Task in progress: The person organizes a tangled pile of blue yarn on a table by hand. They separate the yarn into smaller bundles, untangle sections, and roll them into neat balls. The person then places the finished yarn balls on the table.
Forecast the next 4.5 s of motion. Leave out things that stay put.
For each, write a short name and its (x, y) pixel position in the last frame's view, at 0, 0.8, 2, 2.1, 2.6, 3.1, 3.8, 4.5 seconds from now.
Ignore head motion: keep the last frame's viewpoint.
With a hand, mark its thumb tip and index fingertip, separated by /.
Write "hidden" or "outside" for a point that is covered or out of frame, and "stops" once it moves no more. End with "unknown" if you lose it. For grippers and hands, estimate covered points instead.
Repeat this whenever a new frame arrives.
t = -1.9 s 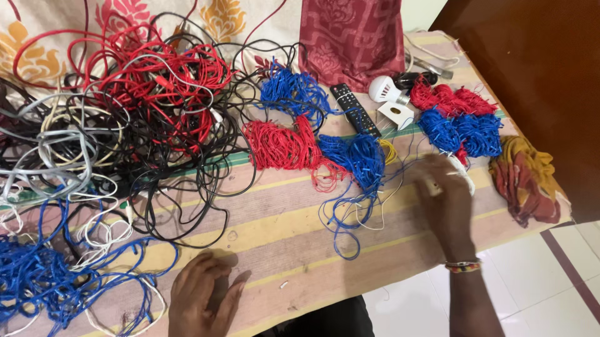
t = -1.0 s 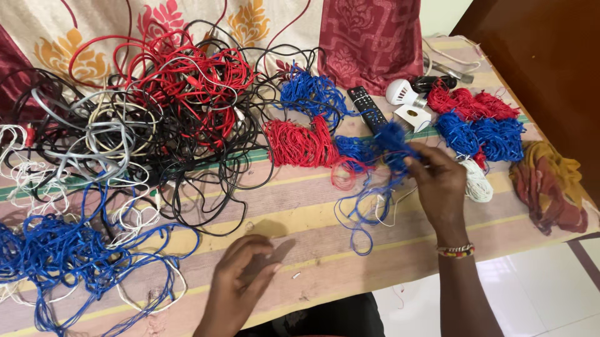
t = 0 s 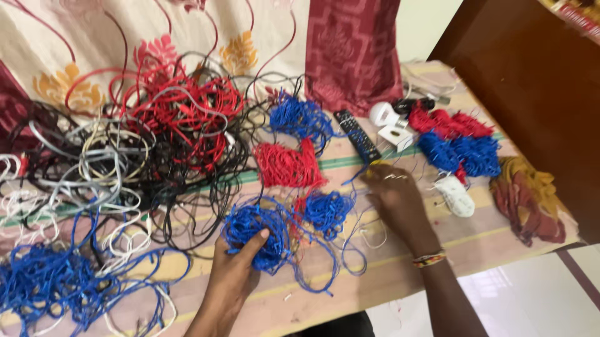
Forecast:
thin blue thread: (353, 177) (353, 177) (366, 195) (373, 195) (353, 194) (344, 189) (352, 99) (324, 106)
left hand: (264, 233)/(262, 220) (297, 269)/(260, 206) (359, 188)/(358, 190) (363, 188)/(360, 190) (312, 183)/(312, 189) (279, 176)/(277, 189) (332, 127)/(320, 83) (242, 273)/(243, 262)
right hand: (370, 197)/(363, 178) (377, 258)/(344, 225) (409, 238)/(408, 236) (405, 229)/(401, 206) (383, 209)/(378, 194) (404, 185)/(398, 177) (400, 89)/(403, 94) (320, 254)/(321, 250)

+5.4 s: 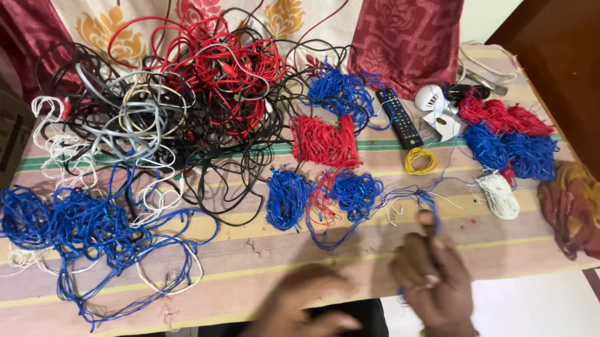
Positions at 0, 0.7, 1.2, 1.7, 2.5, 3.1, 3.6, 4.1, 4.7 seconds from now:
long blue yarn bundle: (286, 199) (288, 199) (289, 196) (289, 196) (289, 198) (289, 200) (297, 199) (297, 199) (295, 211)
small blue yarn bundle: (356, 193) (356, 193) (356, 193) (356, 193) (375, 192) (360, 255) stops
red yarn bundle: (324, 142) (324, 142) (325, 143) (351, 109) (356, 126) stops
loose thin red strands: (323, 198) (323, 198) (323, 198) (323, 198) (323, 198) (323, 198) (362, 159) (352, 172) (362, 172)
left hand: (353, 326)/(350, 288) (320, 295)/(329, 301) (290, 243)/(303, 230) (286, 241)/(300, 229) (291, 242)/(297, 231) (289, 240)/(296, 230) (289, 240)/(295, 230) (288, 228)/(287, 216) (303, 223)/(282, 213)
right hand: (441, 242)/(421, 224) (415, 241)/(413, 237) (350, 176)/(322, 146) (373, 129)/(369, 121) (375, 208)/(380, 185) (341, 195)/(335, 170) (393, 131)/(391, 124) (369, 168)/(355, 155) (345, 166)/(345, 164)

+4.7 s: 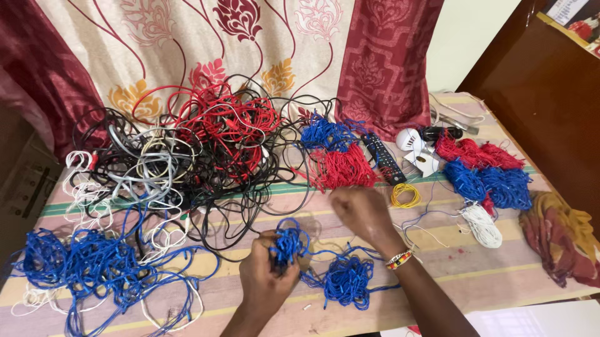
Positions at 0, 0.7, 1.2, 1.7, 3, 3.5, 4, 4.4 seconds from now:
long blue yarn bundle: (289, 245) (285, 228) (284, 238) (278, 231) (284, 240) (282, 229) (291, 239) (284, 232)
loose thin red strands: (344, 205) (354, 205) (361, 198) (374, 184) (367, 196) stops
left hand: (296, 255)/(276, 246) (331, 247)/(308, 235) (334, 238)/(329, 230) (318, 229)/(311, 229) (316, 285)/(320, 291) (303, 251)/(326, 254) (294, 230)/(306, 225) (309, 248)/(322, 245)
right hand: (333, 202)/(333, 200) (347, 207)/(348, 190) (365, 197)/(360, 197) (377, 210)/(377, 188) (326, 241)/(328, 237) (316, 260)/(307, 246) (342, 278)/(342, 267) (345, 267)/(343, 256)

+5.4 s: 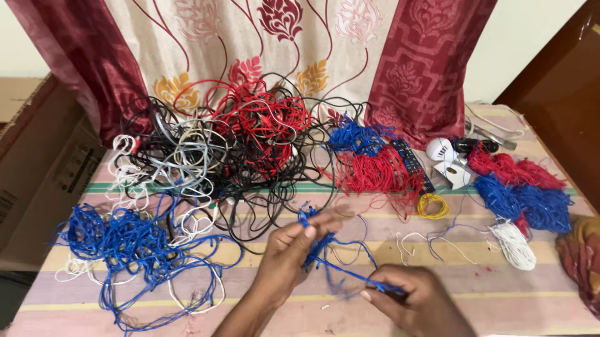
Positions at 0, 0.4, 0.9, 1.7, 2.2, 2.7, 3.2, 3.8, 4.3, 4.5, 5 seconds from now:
long blue yarn bundle: (314, 239) (314, 238) (313, 234) (327, 252) (322, 255) (333, 267) (300, 247) (334, 270) (375, 253) (371, 283) (351, 286)
left hand: (314, 227)/(331, 217) (346, 283)/(365, 276) (302, 235)/(328, 229) (338, 301)/(348, 290) (291, 230)/(307, 204) (315, 278)/(323, 270) (311, 269)/(305, 262) (341, 298)/(343, 295) (265, 219)/(274, 191) (314, 256)/(322, 247) (354, 316)/(370, 323)
right hand: (367, 297)/(374, 293) (370, 261)/(371, 256) (330, 278)/(328, 276) (365, 272)/(359, 264) (340, 291)/(340, 283) (340, 283)/(341, 264) (374, 247)/(369, 239) (359, 253)/(353, 244) (341, 298)/(343, 292) (363, 283)/(367, 265) (352, 276)/(341, 263)

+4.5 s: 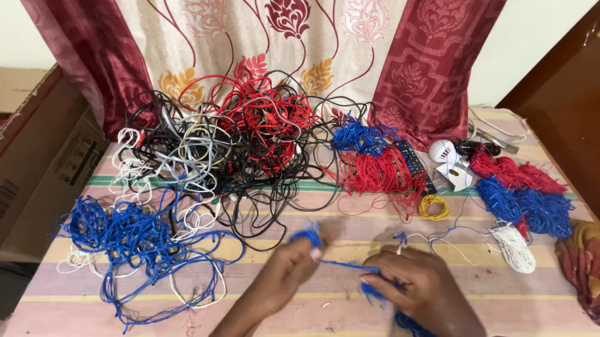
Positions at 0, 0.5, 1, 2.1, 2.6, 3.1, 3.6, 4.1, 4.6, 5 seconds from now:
long blue yarn bundle: (372, 284) (353, 286) (354, 279) (385, 267) (370, 252) (377, 264) (371, 265) (388, 264) (358, 276) (362, 298)
left hand: (316, 256)/(324, 247) (356, 316)/(372, 323) (310, 264)/(324, 233) (253, 249)/(247, 244) (269, 237)/(269, 239) (244, 211)/(256, 209) (321, 286)/(325, 276) (324, 284)/(342, 275) (331, 282)/(326, 277) (357, 327)/(373, 326)
right hand: (365, 284)/(369, 266) (353, 276)/(343, 263) (350, 283)/(346, 249) (424, 243)/(423, 234) (356, 296)/(355, 292) unknown

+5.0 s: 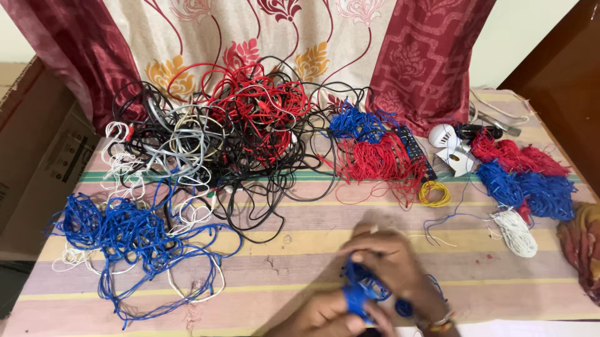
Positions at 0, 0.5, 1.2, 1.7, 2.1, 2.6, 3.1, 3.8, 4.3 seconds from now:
long blue yarn bundle: (361, 287) (345, 270) (361, 280) (360, 278) (361, 276) (361, 271) (367, 274) (250, 237) (296, 250)
thin white string: (436, 240) (436, 240) (371, 245) (351, 245) (501, 218) hidden hidden hidden hidden
left hand: (356, 317)/(372, 316) (321, 277)/(317, 267) (286, 259)/(282, 254) (286, 267)/(286, 261) (269, 253)/(269, 248) (284, 247)/(283, 242) (245, 233)/(245, 227) (274, 248)/(274, 244) (313, 273)/(314, 260)
right hand: (352, 258)/(342, 249) (352, 279)/(352, 260) (370, 269)/(375, 263) (367, 246)/(362, 241) (547, 236)/(543, 228) (451, 287)/(451, 269) (389, 275)/(383, 256) (353, 268)/(354, 222) (387, 247)/(378, 238)

